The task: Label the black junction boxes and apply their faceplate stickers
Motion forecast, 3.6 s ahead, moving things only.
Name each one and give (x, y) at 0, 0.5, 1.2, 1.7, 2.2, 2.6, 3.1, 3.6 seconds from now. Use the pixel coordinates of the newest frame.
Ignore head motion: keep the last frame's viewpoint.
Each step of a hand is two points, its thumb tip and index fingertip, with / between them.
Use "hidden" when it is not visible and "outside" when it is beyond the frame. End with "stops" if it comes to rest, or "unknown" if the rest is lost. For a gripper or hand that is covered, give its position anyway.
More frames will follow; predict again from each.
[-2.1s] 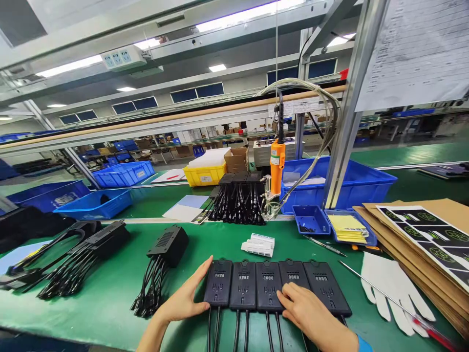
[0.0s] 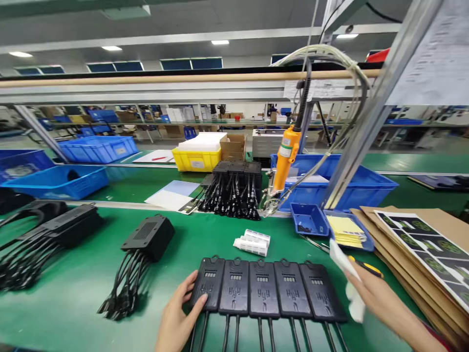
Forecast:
white cloth glove: (348, 279) (231, 281) (225, 294) (223, 310) (221, 331) (199, 281) (200, 250) (211, 272)
left hand: (202, 291)/(195, 274) (194, 291)/(191, 273) (194, 273)/(204, 260) (201, 259)/(207, 259) (183, 249)/(188, 248) (191, 325)/(198, 318) (197, 322)/(211, 307) (169, 301)/(178, 279)
right hand: (339, 270)/(333, 255) (240, 305)/(231, 277) (234, 308)/(219, 298) outside outside/(214, 332) (211, 286)/(192, 284) (200, 265)/(187, 272) (217, 285)/(199, 274)

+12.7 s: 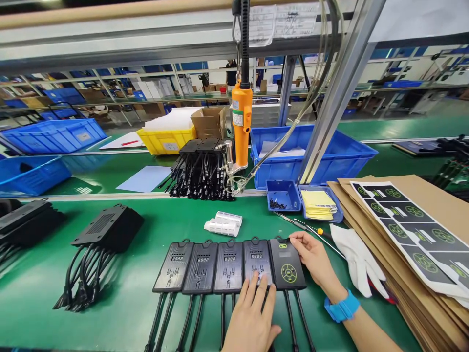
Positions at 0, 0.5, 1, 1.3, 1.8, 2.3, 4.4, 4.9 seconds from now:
white strip of faceplate stickers: hidden hidden hidden hidden hidden hidden (417, 251) (289, 270)
right hand: (289, 238)/(289, 239) (289, 238)/(289, 239) (288, 239)/(288, 239) (288, 240)/(288, 239) (287, 240)/(287, 240) (287, 240)/(286, 241) (420, 319)/(413, 308) unknown

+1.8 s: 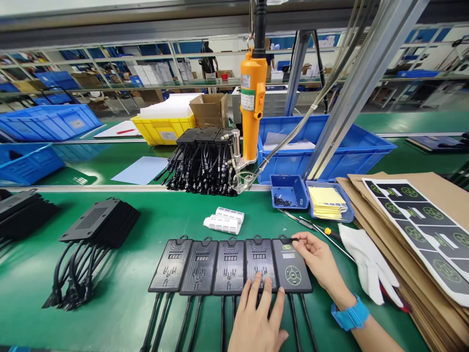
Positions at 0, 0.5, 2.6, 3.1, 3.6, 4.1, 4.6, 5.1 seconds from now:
black and green faceplate sticker: (292, 265) (291, 265) (288, 274) stops
white strip of faceplate stickers: hidden hidden (455, 265) (297, 276) (194, 250) (177, 254) stops
black and green faceplate sticker: hidden hidden hidden (311, 341) (302, 343) (260, 268) stops
black and green faceplate sticker: hidden hidden hidden (304, 285) (192, 258) (179, 253) stops
right hand: (293, 241)/(292, 239) (293, 241)/(291, 240) (458, 347)/(454, 337) unknown

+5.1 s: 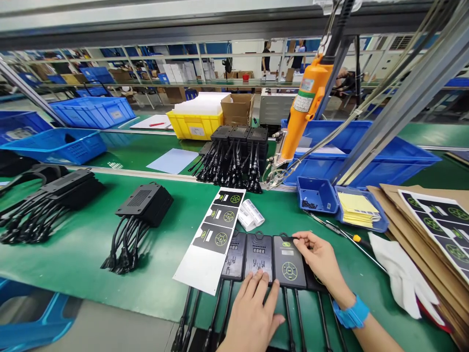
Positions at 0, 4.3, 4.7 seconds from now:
black and green faceplate sticker: (213, 238) hidden (391, 318)

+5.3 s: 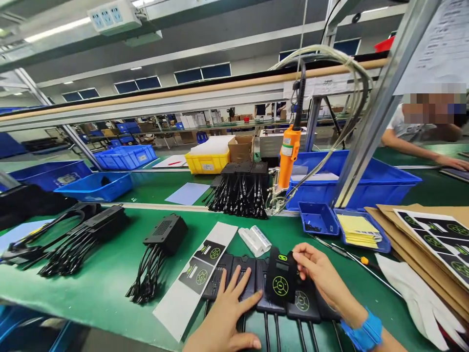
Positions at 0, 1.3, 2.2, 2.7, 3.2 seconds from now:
black and green faceplate sticker: (281, 277) (271, 286) (271, 287) (271, 287) (270, 283)
left hand: (261, 351)/(264, 297) (265, 339)/(258, 304) (260, 326)/(258, 304) (259, 326)/(259, 303) (259, 342)/(258, 305)
right hand: (294, 253)/(296, 256) (273, 259)/(277, 262) (274, 261)/(277, 264) (275, 262)/(275, 258) outside/(253, 304)

